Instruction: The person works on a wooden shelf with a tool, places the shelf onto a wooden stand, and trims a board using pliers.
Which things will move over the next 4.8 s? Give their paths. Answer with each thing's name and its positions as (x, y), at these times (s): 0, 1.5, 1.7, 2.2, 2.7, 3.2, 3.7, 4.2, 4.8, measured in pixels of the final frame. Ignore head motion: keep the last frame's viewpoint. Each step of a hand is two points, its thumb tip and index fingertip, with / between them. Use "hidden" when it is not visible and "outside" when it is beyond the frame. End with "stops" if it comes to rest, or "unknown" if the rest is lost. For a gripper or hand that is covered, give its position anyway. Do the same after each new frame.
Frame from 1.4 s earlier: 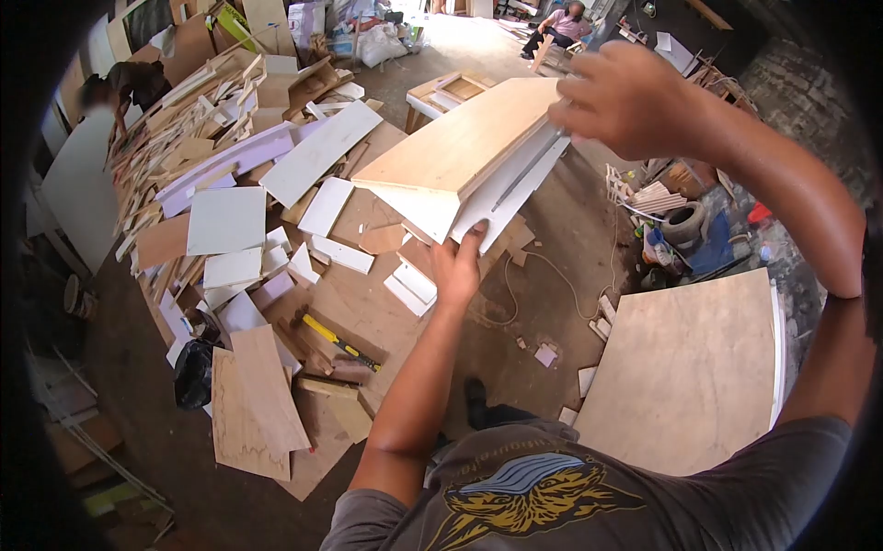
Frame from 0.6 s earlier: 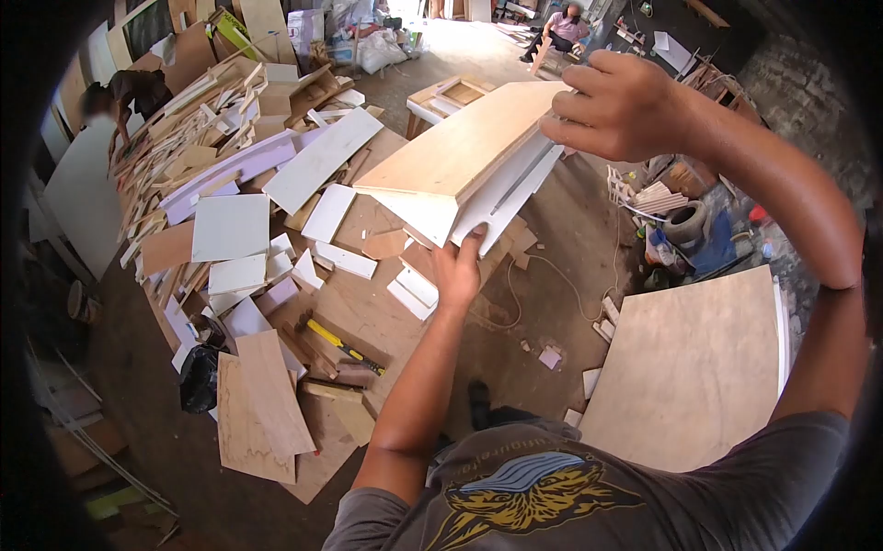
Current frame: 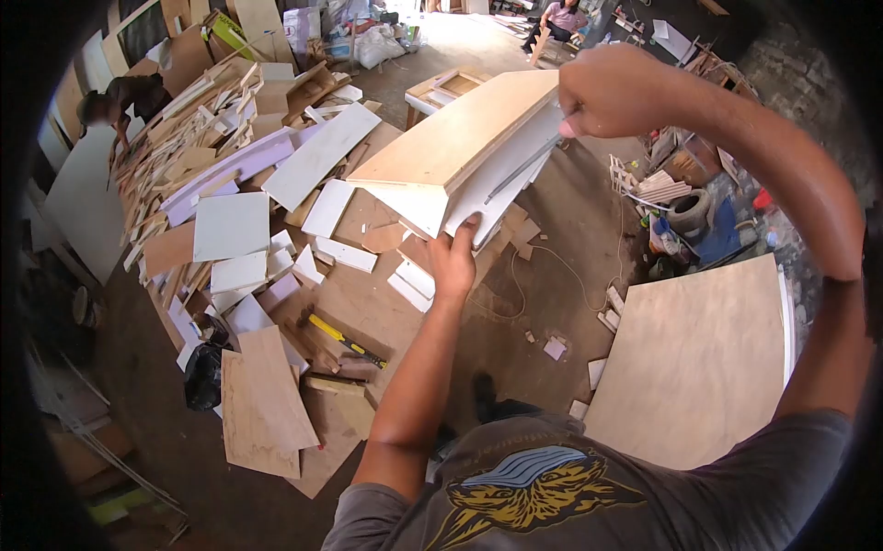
left hand: (471, 220)/(470, 218) (466, 216)/(472, 257) (466, 216)/(473, 256) (466, 216)/(473, 256) (467, 213)/(473, 252) (471, 216)/(473, 234) (469, 218)/(472, 232) stops
right hand: (587, 133)/(580, 108) (572, 129)/(566, 113) (579, 142)/(560, 114) (580, 130)/(563, 115) (580, 130)/(556, 112) (580, 137)/(566, 111) (577, 133)/(573, 112) (577, 126)/(559, 106) (554, 120)/(552, 97)

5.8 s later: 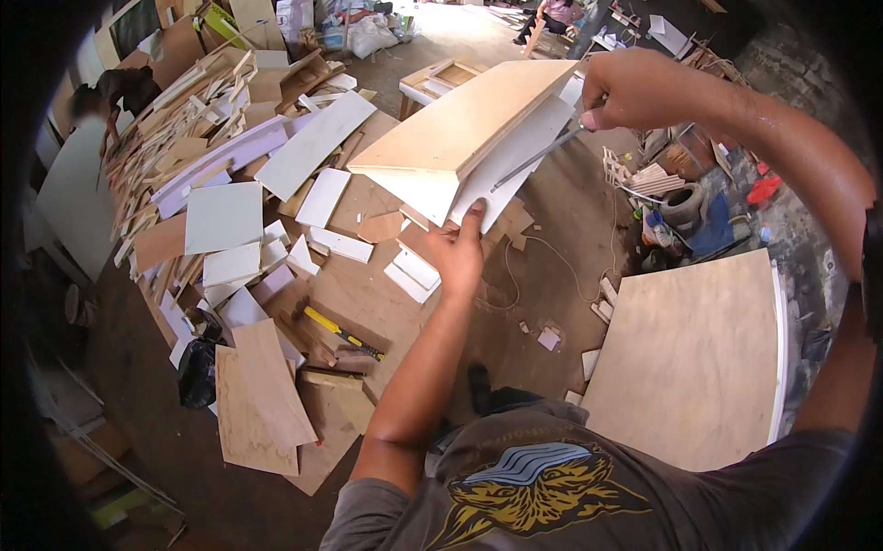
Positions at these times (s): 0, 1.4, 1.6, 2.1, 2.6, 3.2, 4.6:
right hand: (612, 139)/(596, 110) (595, 129)/(574, 108) (602, 130)/(590, 102) (589, 132)/(575, 107) (599, 127)/(577, 110) (592, 128)/(576, 103) (606, 132)/(584, 110)

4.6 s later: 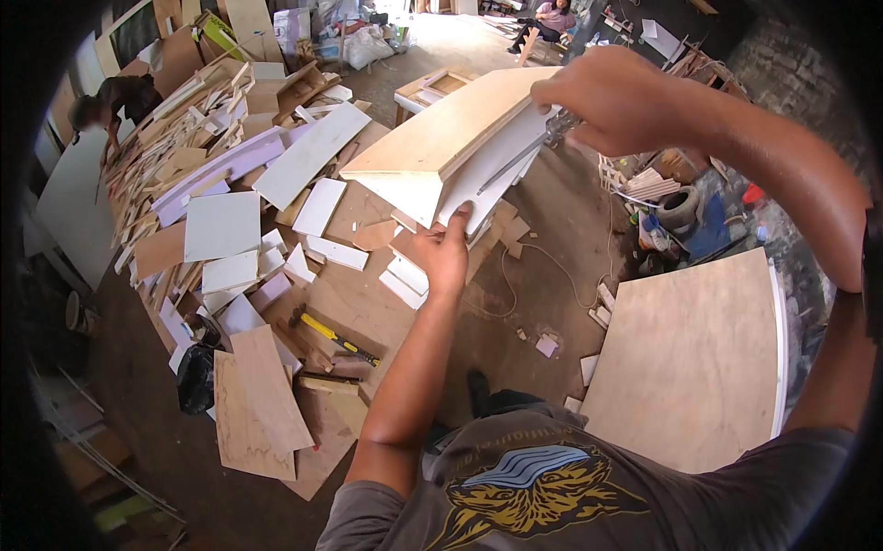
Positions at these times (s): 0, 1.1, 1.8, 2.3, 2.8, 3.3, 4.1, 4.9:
long metal hand tool: (523, 154) (527, 164) (513, 152) (517, 158) (506, 158) (514, 154) (513, 158) (505, 155)
right hand: (582, 130)/(559, 110) (570, 146)/(607, 141) (566, 123)/(560, 108) (562, 130)/(567, 118) (572, 120)/(553, 113) (594, 124)/(562, 116) (588, 129)/(557, 119) (554, 120)/(542, 97)

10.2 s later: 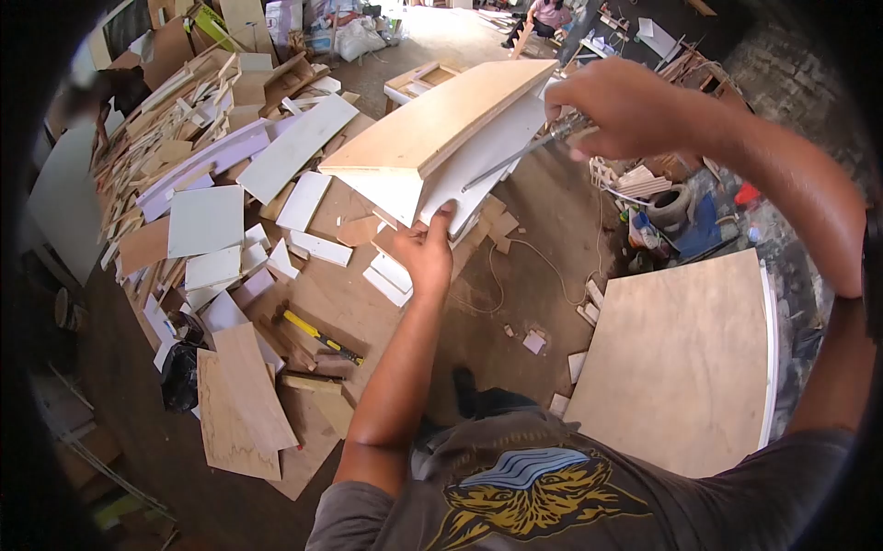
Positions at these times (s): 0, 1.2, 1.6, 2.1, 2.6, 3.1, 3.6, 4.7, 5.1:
long metal hand tool: (516, 156) (506, 158) (495, 154) (514, 157) (504, 152) (500, 152) (500, 154) (504, 161) (511, 158)
left hand: (445, 207)/(451, 222) (446, 209)/(450, 223) (441, 208)/(434, 211) (448, 209)/(448, 214) (447, 206)/(436, 199) (448, 208)/(446, 213) (445, 210)/(448, 215) (442, 209)/(446, 220) (441, 203)/(448, 226)
right hand: (582, 137)/(561, 108) (564, 130)/(565, 111) (561, 123)/(536, 101) (579, 137)/(573, 117) (572, 121)/(546, 111) (565, 119)/(542, 108) (557, 128)/(539, 105) (562, 146)/(557, 121) (579, 150)/(570, 124)

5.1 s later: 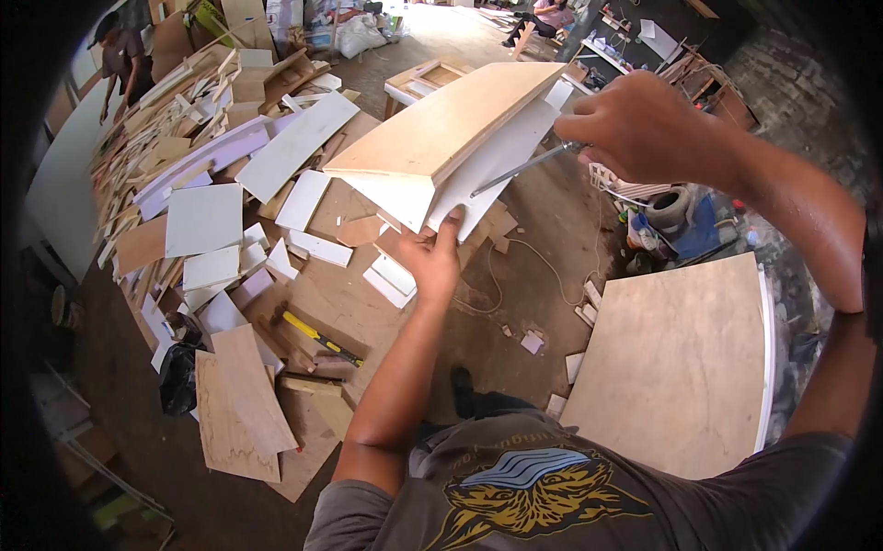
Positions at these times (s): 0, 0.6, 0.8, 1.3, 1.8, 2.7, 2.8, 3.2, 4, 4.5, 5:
long metal hand tool: (524, 167) (515, 164) (511, 166) (509, 166) (501, 164) (495, 165) (504, 163) (509, 172) (507, 170) (518, 167) (509, 173)
right hand: (593, 161)/(585, 135) (580, 154)/(582, 129) (562, 139)/(572, 122) (577, 140)/(559, 122) (568, 126)/(544, 116) (568, 128)/(539, 108) (560, 131)/(540, 104) (583, 140)/(552, 124) (569, 153)/(573, 133) (589, 144)/(557, 117) (565, 152)/(578, 139)

